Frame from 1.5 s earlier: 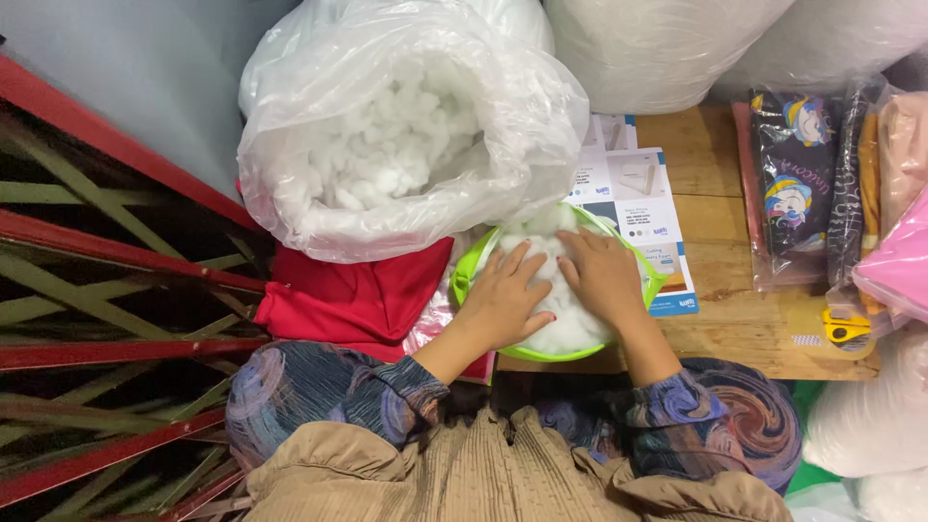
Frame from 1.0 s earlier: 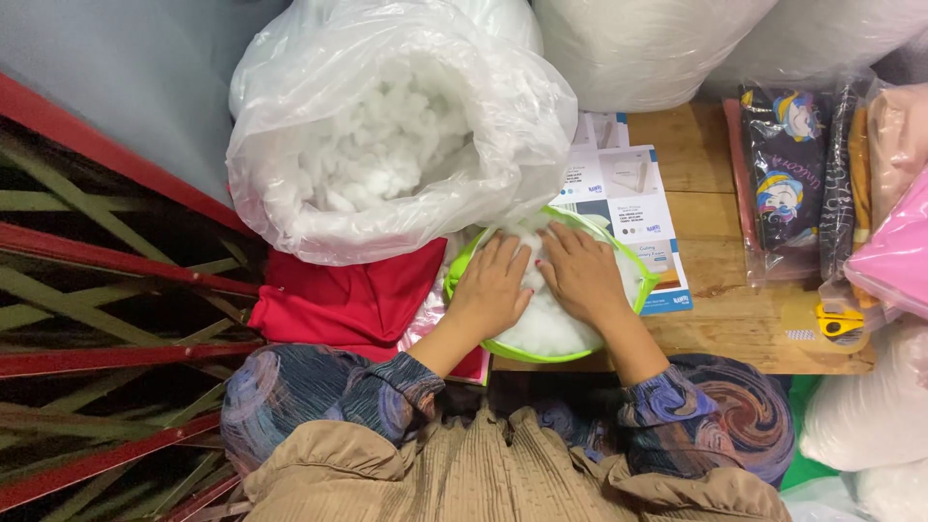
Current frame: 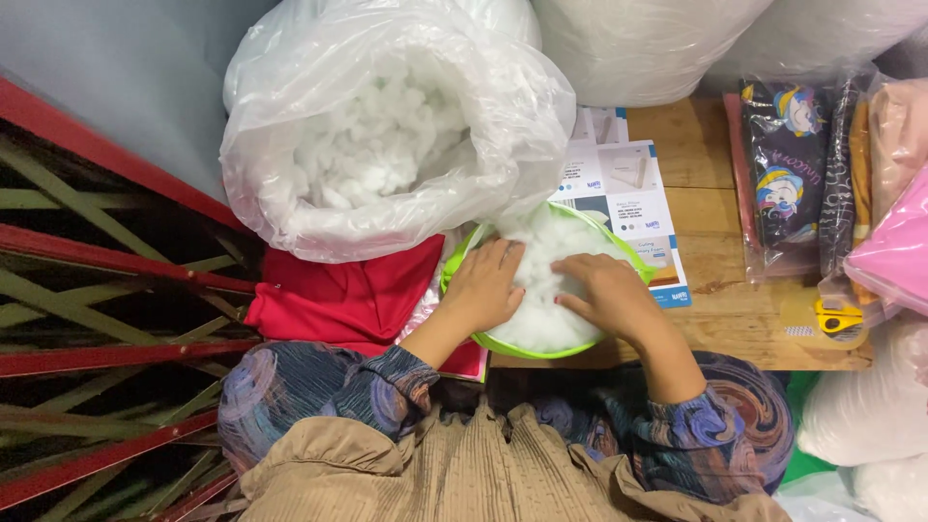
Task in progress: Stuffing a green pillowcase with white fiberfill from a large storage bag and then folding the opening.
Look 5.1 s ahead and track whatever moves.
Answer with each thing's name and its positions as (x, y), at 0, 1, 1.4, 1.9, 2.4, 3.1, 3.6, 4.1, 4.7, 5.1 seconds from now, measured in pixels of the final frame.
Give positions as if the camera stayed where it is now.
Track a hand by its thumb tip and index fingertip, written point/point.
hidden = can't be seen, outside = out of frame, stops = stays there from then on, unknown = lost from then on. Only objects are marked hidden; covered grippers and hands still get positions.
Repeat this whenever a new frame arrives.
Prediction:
left hand: (521, 294)/(519, 245) (514, 325)/(529, 276) (523, 312)/(526, 286) (534, 330)/(517, 256) (557, 320)/(535, 257) (545, 331)/(519, 276) (539, 284)/(520, 272) (494, 260)/(502, 253) (531, 327)/(537, 277) (492, 316)/(520, 276)
right hand: (566, 300)/(557, 272) (571, 310)/(554, 285) (591, 304)/(565, 280) (538, 269)/(531, 242) (552, 245)/(556, 233) (557, 265)/(546, 255) (538, 264)/(532, 235) (524, 307)/(516, 258) (567, 325)/(540, 267) (570, 311)/(543, 257)

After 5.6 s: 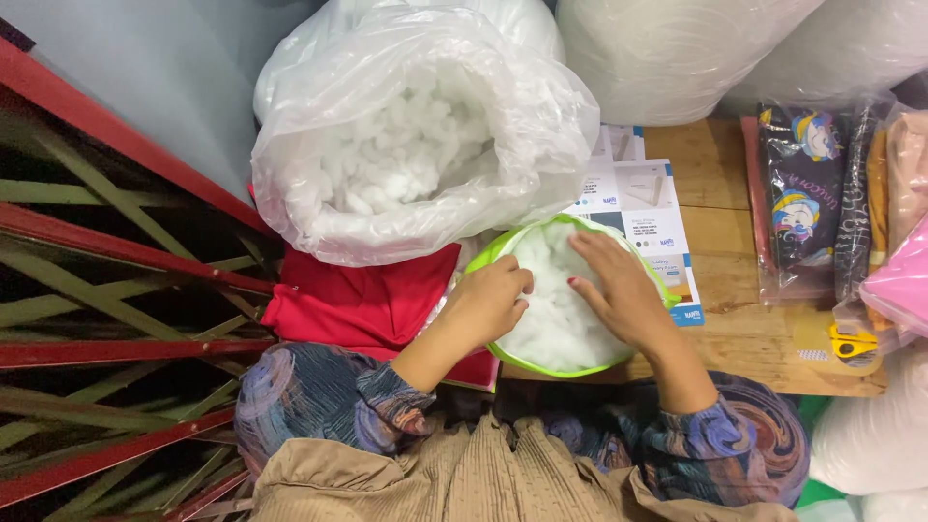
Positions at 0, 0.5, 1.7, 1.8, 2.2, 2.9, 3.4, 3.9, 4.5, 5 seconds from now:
handful of white fiberfill: hidden hidden hidden hidden hidden (408, 113) (403, 142) (437, 89) (435, 154) (591, 241)
left hand: (521, 304)/(523, 293) (520, 302)/(512, 281) (394, 161)/(391, 148) (389, 147)/(383, 138) (345, 144)/(315, 106) (356, 143)/(352, 111) (386, 157)/(393, 129) (385, 137)/(376, 100) (401, 140)/(409, 98) (392, 144)/(384, 111)
right hand: (572, 279)/(567, 238) (560, 282)/(549, 257) (399, 151)/(395, 119) (410, 133)/(404, 100) (359, 113)/(335, 72) (436, 111)/(432, 87) (409, 167)/(400, 139) (435, 85)/(441, 64) (412, 168)/(421, 124) (575, 231)/(581, 193)

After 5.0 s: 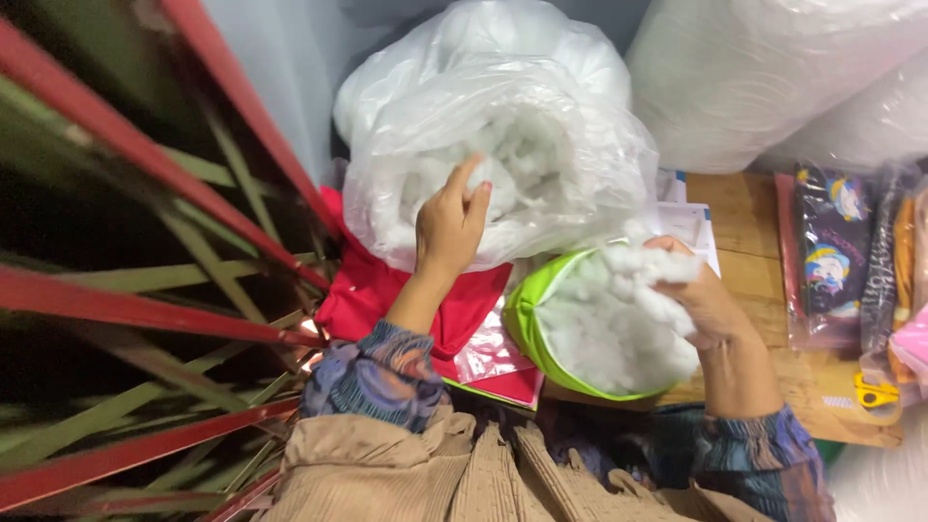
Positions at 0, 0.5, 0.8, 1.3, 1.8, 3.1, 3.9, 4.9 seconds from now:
green pillowcase: (597, 322) (597, 322) (597, 322) (597, 322) (597, 322) (597, 322) (597, 322) (616, 334)
handful of white fiberfill: (652, 293) (628, 312) (616, 312) (627, 315) (616, 319) (619, 312) (627, 303) (613, 331)
left hand: (487, 190)/(480, 160) (634, 343)/(603, 263) (596, 329)/(592, 306) (597, 311)/(596, 311) (588, 325)/(589, 310) (615, 351)/(605, 283) (594, 328)/(585, 332) (553, 306)/(552, 301)
right hand: (640, 282)/(644, 247) (623, 343)/(624, 275) (633, 335)/(626, 297) (686, 309)/(677, 280) (651, 313)/(648, 285) (653, 302)/(653, 301) (658, 307)/(673, 282) (576, 334)/(565, 310)

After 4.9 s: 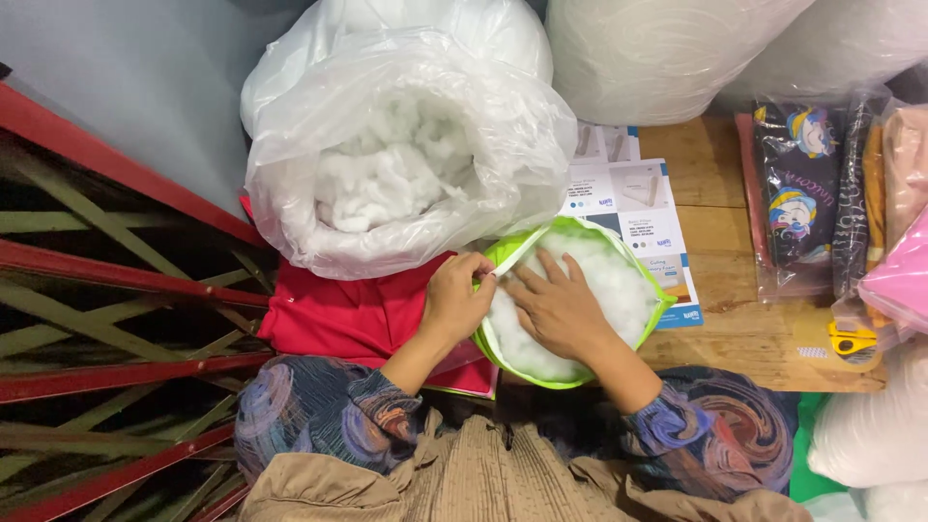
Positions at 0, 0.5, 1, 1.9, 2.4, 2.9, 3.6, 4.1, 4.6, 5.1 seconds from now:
left hand: (492, 282)/(490, 278) (547, 305)/(550, 296) (554, 326)/(539, 260) (542, 337)/(523, 263) (560, 304)/(546, 275) (537, 344)/(528, 271) (564, 319)/(556, 274) (540, 343)/(531, 275) (545, 334)/(547, 276) (534, 363)/(546, 274)
right hand: (518, 309)/(507, 285) (625, 309)/(621, 271) (621, 294)/(612, 267) (567, 272)/(552, 252) (603, 285)/(592, 237) (551, 310)/(559, 267) (616, 269)/(619, 227) (559, 275)/(550, 257) (588, 292)/(576, 246) (576, 349)/(561, 281)

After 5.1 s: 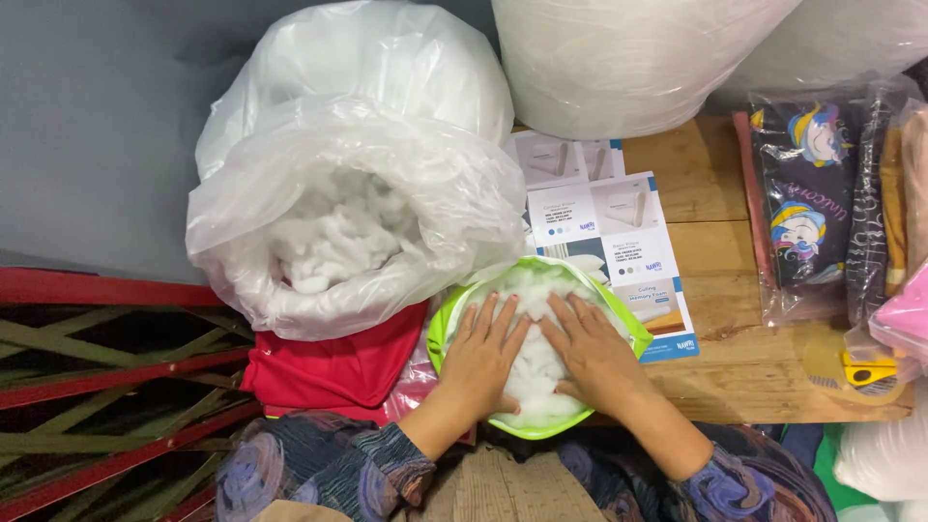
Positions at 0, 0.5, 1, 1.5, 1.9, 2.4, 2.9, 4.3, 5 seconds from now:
left hand: (515, 411)/(524, 316) (524, 411)/(528, 318) (523, 339)/(522, 313) (522, 353)/(529, 323) (527, 363)/(527, 307) (527, 365)/(524, 312) (532, 354)/(539, 320) (523, 380)/(535, 321) (534, 363)/(529, 325)
right hand: (562, 391)/(543, 320) (570, 384)/(552, 313) (539, 335)/(530, 298) (546, 321)/(542, 285) (546, 325)/(541, 294) (531, 318)/(524, 294) (550, 320)/(538, 283) (562, 366)/(542, 307) (580, 360)/(555, 312)

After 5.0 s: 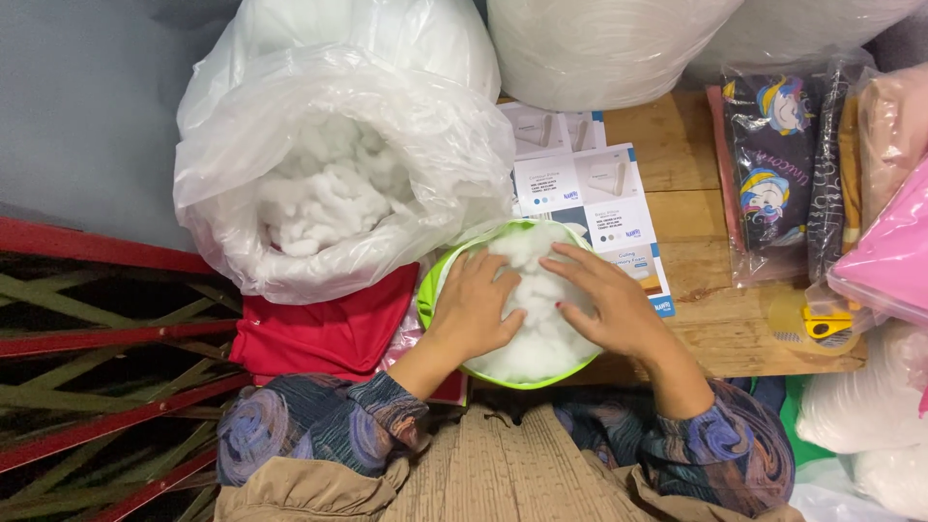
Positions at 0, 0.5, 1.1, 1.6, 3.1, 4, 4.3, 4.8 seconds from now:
left hand: (520, 317)/(515, 281) (510, 332)/(504, 269) (554, 323)/(544, 257) (529, 332)/(518, 268) (568, 315)/(555, 302) (527, 306)/(518, 265) (500, 337)/(512, 293) (466, 334)/(497, 290)
right hand: (564, 309)/(540, 264) (518, 300)/(515, 255) (595, 328)/(568, 278) (531, 312)/(526, 257) (602, 307)/(597, 284) (536, 271)/(530, 232) (575, 334)/(542, 274) (563, 329)/(535, 274)

